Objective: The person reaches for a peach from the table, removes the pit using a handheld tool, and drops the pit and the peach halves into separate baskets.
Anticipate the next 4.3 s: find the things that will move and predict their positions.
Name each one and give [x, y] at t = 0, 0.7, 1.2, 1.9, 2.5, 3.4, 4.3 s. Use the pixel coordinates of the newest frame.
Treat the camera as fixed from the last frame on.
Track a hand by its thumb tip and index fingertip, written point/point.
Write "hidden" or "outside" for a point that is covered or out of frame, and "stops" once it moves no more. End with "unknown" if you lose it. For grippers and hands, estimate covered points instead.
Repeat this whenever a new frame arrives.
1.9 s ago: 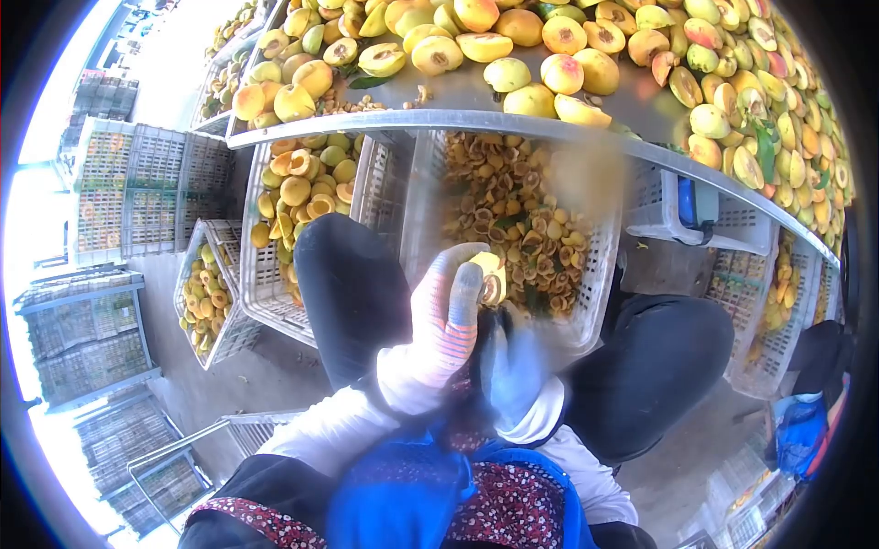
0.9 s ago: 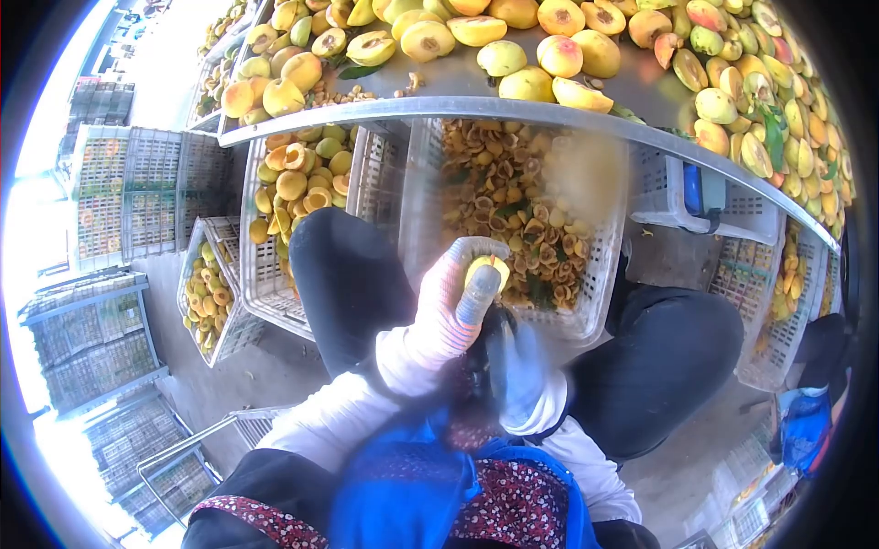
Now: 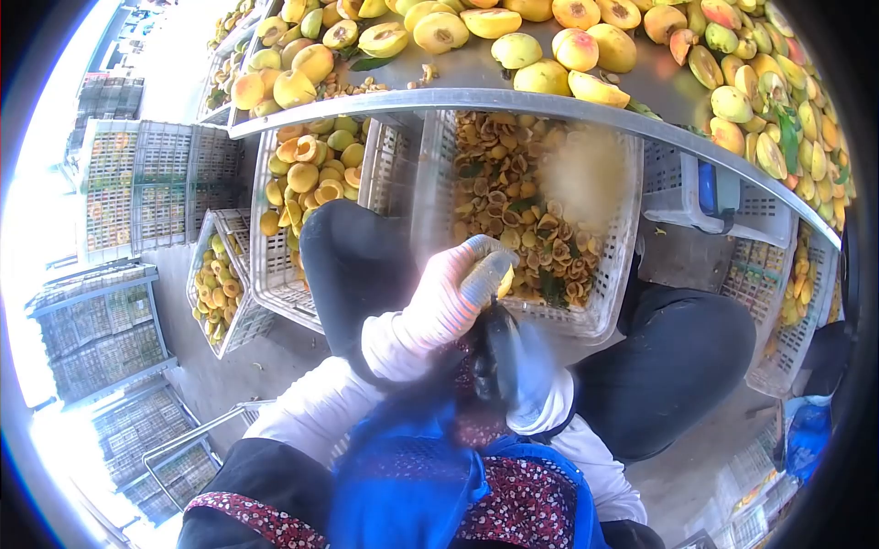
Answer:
metal pitting tool with black handle: [497, 316] [513, 316] [531, 306] [516, 281] [542, 261] [523, 277] [688, 326]
left hand: [509, 263]/[515, 263] [530, 278]/[530, 258] [494, 243]/[519, 251] [438, 72]/[431, 67] [551, 63]/[527, 21] [560, 159]/[567, 126] [575, 257]/[573, 250]
right hand: [499, 317]/[479, 315] [519, 301]/[491, 335] [544, 307]/[516, 350] [525, 289]/[492, 312] [545, 271]/[515, 289] [520, 280]/[498, 291] [682, 316]/[682, 321]

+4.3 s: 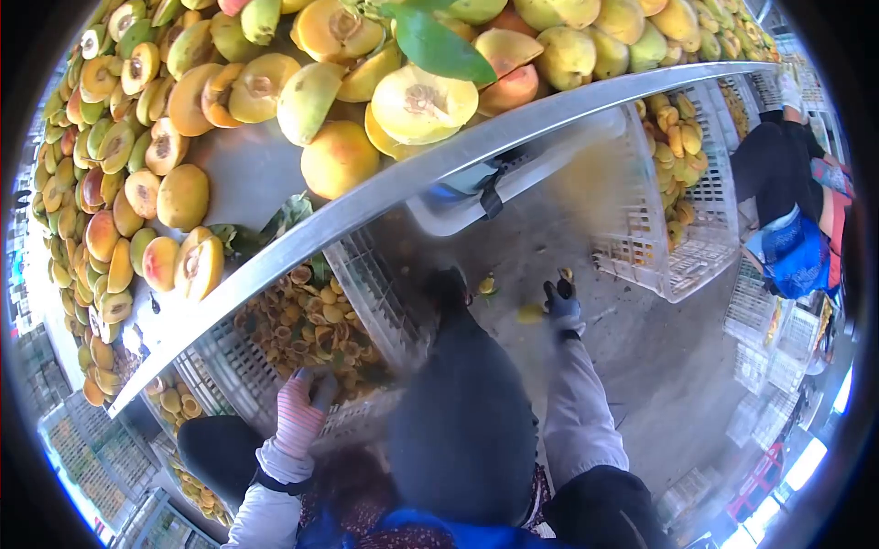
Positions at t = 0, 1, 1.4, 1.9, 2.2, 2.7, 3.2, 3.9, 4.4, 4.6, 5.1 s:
metal pitting tool with black handle: [564, 284] [524, 328] [434, 406] [232, 526] [248, 490] [260, 508] [290, 483] [265, 513] [269, 472] [273, 458] [224, 475]
yellow peach half: [530, 314] [528, 406] outside [209, 542] [217, 515] [220, 509] [240, 494] [241, 502] [146, 470] hidden hidden
yellow peach half: [115, 305] [115, 305] [115, 305] [115, 305] [115, 305] [115, 305] [115, 305] [115, 305] [115, 305] [115, 305] [189, 435]
left hand: [331, 383]/[330, 374] [318, 392]/[317, 380] [248, 519]/[260, 484] [202, 536]/[201, 514] [211, 506]/[215, 490] [206, 499]/[222, 482] [231, 480]/[245, 474] [227, 490]/[251, 475] [149, 463]/[139, 460] [104, 376]/[92, 364] [172, 454]/[164, 426]
right hand: [548, 283]/[555, 283] [517, 315]/[523, 323] outside/[530, 497] outside/[235, 515] [254, 503]/[257, 500] [264, 516]/[261, 502] [296, 501]/[294, 490] [273, 501]/[269, 534] [275, 472]/[280, 491] [278, 462]/[283, 477] [229, 498]/[235, 483]

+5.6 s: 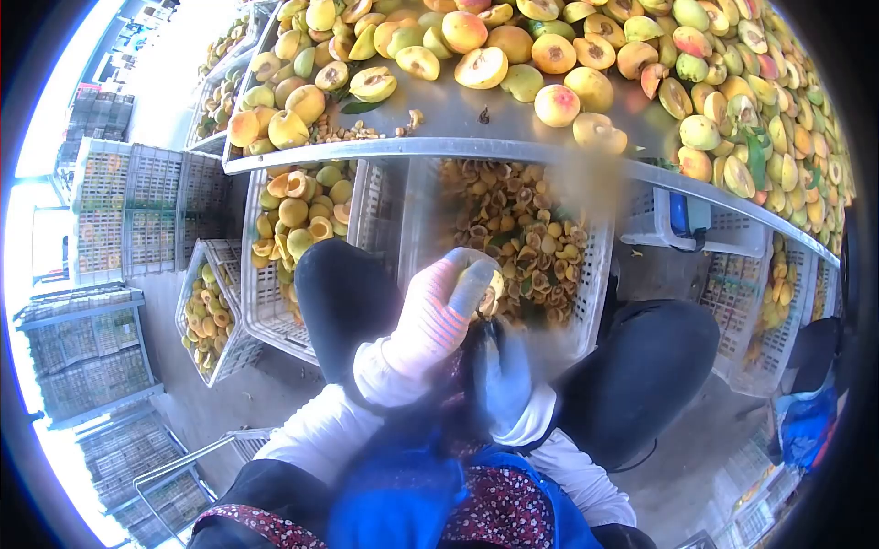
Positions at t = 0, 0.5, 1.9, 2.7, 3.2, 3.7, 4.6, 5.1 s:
metal pitting tool with black handle: [488, 321] [481, 336] [500, 290] [495, 300] [483, 326] [491, 341] [470, 346] [487, 316]
yellow peach half: hidden hidden [400, 80] [454, 307] [472, 303] [487, 304] [470, 311] hidden
left hand: [483, 270]/[495, 272] [488, 282]/[496, 286] [413, 99]/[405, 71] [467, 290]/[478, 276] [467, 283]/[482, 275] [496, 286]/[502, 291] [478, 296]/[496, 295] [288, 230]/[274, 227]
right hand: [477, 339]/[489, 316] [476, 356]/[479, 338] [512, 304]/[484, 328] [472, 321]/[482, 304] [480, 341]/[495, 333] [477, 355]/[486, 343] [488, 336]/[472, 372] [497, 321]/[473, 350]

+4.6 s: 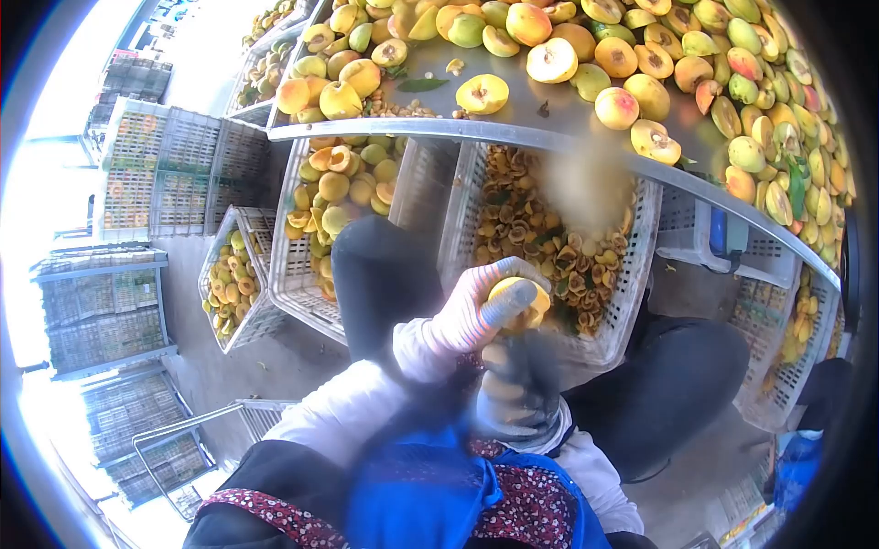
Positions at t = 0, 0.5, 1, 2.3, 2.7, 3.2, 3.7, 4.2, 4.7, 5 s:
metal pitting tool with black handle: [514, 338] [532, 309] [570, 287] [533, 321] [540, 312] [542, 321] [530, 331] [527, 336] [506, 343] [570, 224]
yellow peach half: [482, 95] [482, 95] [538, 99] [537, 289] [526, 285] [536, 286] [532, 293] [538, 308] [317, 227] hidden
left hand: [532, 286]/[545, 288] [335, 199]/[320, 195] [553, 115]/[531, 87] [544, 270]/[550, 273] [522, 255]/[542, 262] [525, 277]/[529, 254] [526, 277]/[538, 263] [535, 280]/[555, 289] [312, 220]/[314, 212] [330, 77]/[327, 74]
right hand: [532, 330]/[513, 365] [541, 316]/[515, 342] [575, 301]/[538, 325] [537, 329]/[509, 351] [533, 336]/[511, 360] [532, 338]/[546, 314] [523, 336]/[521, 315] [537, 343]/[506, 376] [512, 363]/[522, 351] [567, 264]/[590, 257]

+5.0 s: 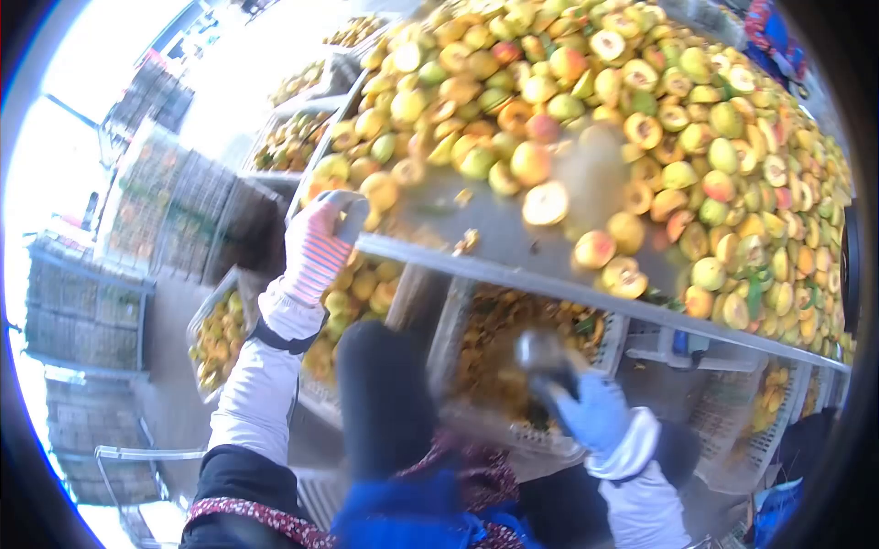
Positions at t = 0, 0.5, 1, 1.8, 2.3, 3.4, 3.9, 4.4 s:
metal pitting tool with black handle: [541, 360] hidden hidden hidden hidden [534, 399] [489, 431] [544, 410]
orange peach half: hidden hidden hidden hidden [609, 232] [471, 413] [480, 412] [501, 413]
left hand: [365, 213]/[363, 208] [596, 53]/[577, 40] [554, 150]/[564, 123] [620, 119]/[619, 91] [601, 246]/[621, 212] [474, 400]/[486, 385] [478, 404]/[485, 388] [493, 410]/[491, 388]
right hand: [536, 391]/[554, 383] [515, 389]/[532, 372] [510, 395]/[524, 390] [489, 393]/[507, 377] [491, 394]/[510, 373] [499, 420]/[508, 415] [481, 451]/[490, 434] [506, 428]/[522, 410]

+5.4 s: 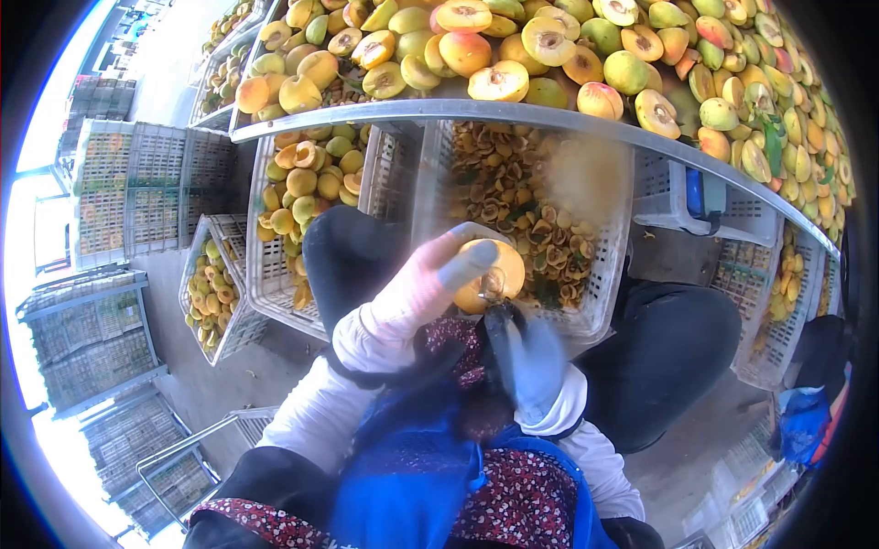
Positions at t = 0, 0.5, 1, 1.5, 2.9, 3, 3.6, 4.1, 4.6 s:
metal pitting tool with black handle: [494, 305] [497, 310] [499, 310] [501, 308] [541, 285] [532, 282] [538, 272] [519, 272] [517, 292]
orange peach half: [488, 274] [496, 275] [502, 280] [505, 283] [242, 191] hidden hidden hidden hidden
pale yellow-orange peach half: [499, 82] [499, 82] [499, 82] [499, 82] [499, 82] [499, 82] [512, 68] [514, 249] [518, 255]
left hand: [492, 246]/[508, 243] [498, 260]/[499, 246] [501, 262]/[509, 254] [487, 248]/[509, 259] [268, 197]/[239, 187] [290, 180]/[261, 165] [531, 81]/[495, 53] [503, 218]/[509, 218] [521, 236]/[524, 226]
right hand: [500, 314]/[494, 301] [509, 313]/[479, 347] [512, 308]/[493, 341] [513, 309]/[500, 350] [546, 285]/[518, 309] [541, 283]/[512, 306] [542, 276]/[514, 289] [516, 295]/[531, 280] [507, 321]/[520, 295]

